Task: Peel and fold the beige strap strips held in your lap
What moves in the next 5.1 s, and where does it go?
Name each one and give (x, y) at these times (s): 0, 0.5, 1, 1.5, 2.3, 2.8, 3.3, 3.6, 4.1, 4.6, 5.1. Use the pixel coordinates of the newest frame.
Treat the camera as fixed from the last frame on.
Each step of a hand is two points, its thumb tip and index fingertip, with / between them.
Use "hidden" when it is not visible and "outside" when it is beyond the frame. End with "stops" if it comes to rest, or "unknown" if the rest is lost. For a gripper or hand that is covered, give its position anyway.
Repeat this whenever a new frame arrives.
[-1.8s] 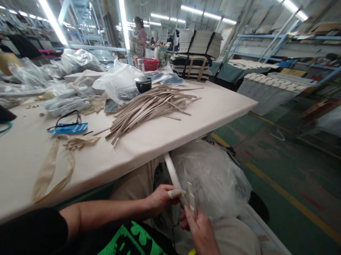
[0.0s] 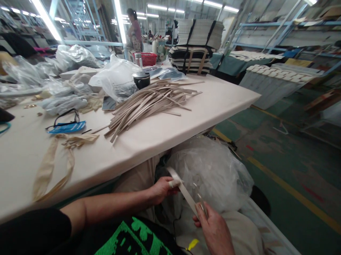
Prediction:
beige strap strips: (186, 194) (187, 195) (184, 191) (184, 191) (191, 212) (193, 215) (189, 200) (187, 195) (188, 195) (178, 193) (176, 187)
left hand: (182, 183)/(183, 186) (184, 187)/(185, 191) (187, 194)/(186, 200) (184, 190)/(186, 195) (185, 200)/(187, 216) (172, 173)/(174, 174) (182, 183)/(186, 178) (183, 184)/(186, 188) (188, 197)/(194, 198) (180, 181)/(187, 179) (181, 178)/(183, 186)
right hand: (196, 203)/(192, 210) (197, 202)/(193, 211) (192, 195)/(189, 204) (189, 197)/(189, 206) (187, 199)/(184, 196) unknown

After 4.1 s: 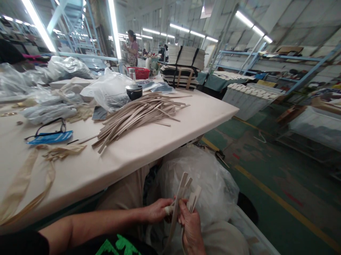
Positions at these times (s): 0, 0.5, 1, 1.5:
beige strap strips: (177, 205) (167, 204) (165, 198) (175, 212)
left hand: (176, 208)/(183, 209) (169, 191)/(176, 189) (169, 188)/(172, 197) (177, 219)/(176, 227)
right hand: (181, 200)/(178, 204) (167, 206)/(167, 203) (176, 203)/(174, 203) (175, 208)/(177, 215)

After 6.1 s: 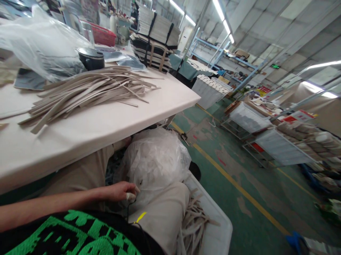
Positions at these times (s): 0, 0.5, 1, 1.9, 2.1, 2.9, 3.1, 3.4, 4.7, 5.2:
beige strap strips: hidden hidden (223, 206) (142, 183) (142, 184) (144, 182) (176, 177) (178, 183) (180, 180) (180, 181)
left hand: (134, 199)/(138, 196) (132, 202)/(137, 199) (135, 202)/(141, 197) (140, 177)/(142, 179) (140, 177)/(139, 181) (139, 173)/(135, 178) (141, 165)/(140, 167) (147, 164)/(147, 163) (154, 156)/(154, 149) (150, 158)/(147, 158)

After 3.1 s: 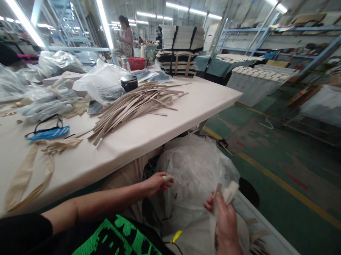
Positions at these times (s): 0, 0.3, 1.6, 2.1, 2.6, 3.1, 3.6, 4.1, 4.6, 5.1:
beige strap strips: (221, 200) (223, 207) (226, 204) (226, 205) (227, 205) (225, 204) (206, 202) (200, 199) (203, 193) (225, 200)
clear plastic film strip: hidden hidden hidden hidden hidden (184, 167) (186, 170) (181, 179) (184, 198) (191, 203)
left hand: (174, 178)/(173, 180) (181, 176)/(180, 175) (188, 167)/(187, 160) (183, 170)/(180, 170) (179, 175)/(176, 174) (185, 167)/(181, 169) (183, 180)/(189, 172) (180, 197)/(183, 181) (180, 203)/(180, 200) (173, 214)/(174, 214)
right hand: (215, 191)/(210, 193) (222, 195)/(218, 198) (225, 195)/(219, 197) (226, 195)/(220, 197) (226, 196)/(220, 197) (224, 194)/(218, 195) (206, 192)/(196, 190) (198, 190)/(189, 191) (200, 182)/(195, 184) (222, 190)/(218, 189)

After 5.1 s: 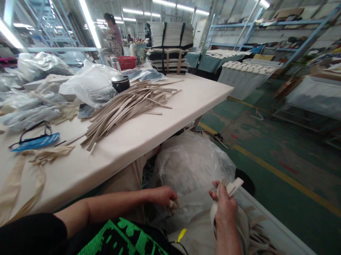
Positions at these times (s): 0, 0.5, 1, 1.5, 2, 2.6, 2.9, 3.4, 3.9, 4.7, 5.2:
beige strap strips: (224, 193) (235, 200) (233, 199) (230, 198) (199, 199) (197, 198) (197, 198) (197, 196) (197, 195) (198, 197) (197, 198)
clear plastic film strip: (192, 199) (192, 200) (190, 211) (175, 181) (177, 193) (180, 197) (182, 198) (184, 198) (184, 198) (185, 197) (185, 193)
left hand: (175, 211)/(176, 211) (175, 208)/(175, 207) (168, 219)/(165, 217) (175, 170)/(175, 175) (183, 188)/(179, 191) (184, 203)/(178, 204) (183, 207)/(177, 206) (182, 209)/(176, 209) (181, 211)/(177, 211) (182, 212)/(178, 212) (183, 205)/(179, 206)
right hand: (220, 183)/(216, 183) (232, 190)/(228, 190) (230, 189)/(226, 189) (227, 189)/(222, 188) (194, 186)/(188, 186) (192, 185)/(186, 186) (190, 184)/(185, 188) (191, 184)/(187, 187) stops

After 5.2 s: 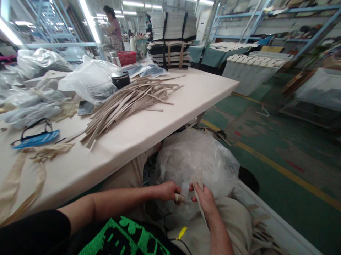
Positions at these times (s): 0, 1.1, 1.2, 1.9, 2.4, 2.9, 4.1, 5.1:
clear plastic film strip: (186, 191) (185, 186) (185, 186) (186, 187) (186, 187) (186, 187) stops
left hand: (184, 203)/(181, 204) (187, 194)/(183, 199) (187, 193)/(183, 198) (187, 193)/(182, 197) (187, 194)/(183, 197) (186, 194)/(182, 197) (186, 188)/(185, 192) (187, 193)/(183, 197)

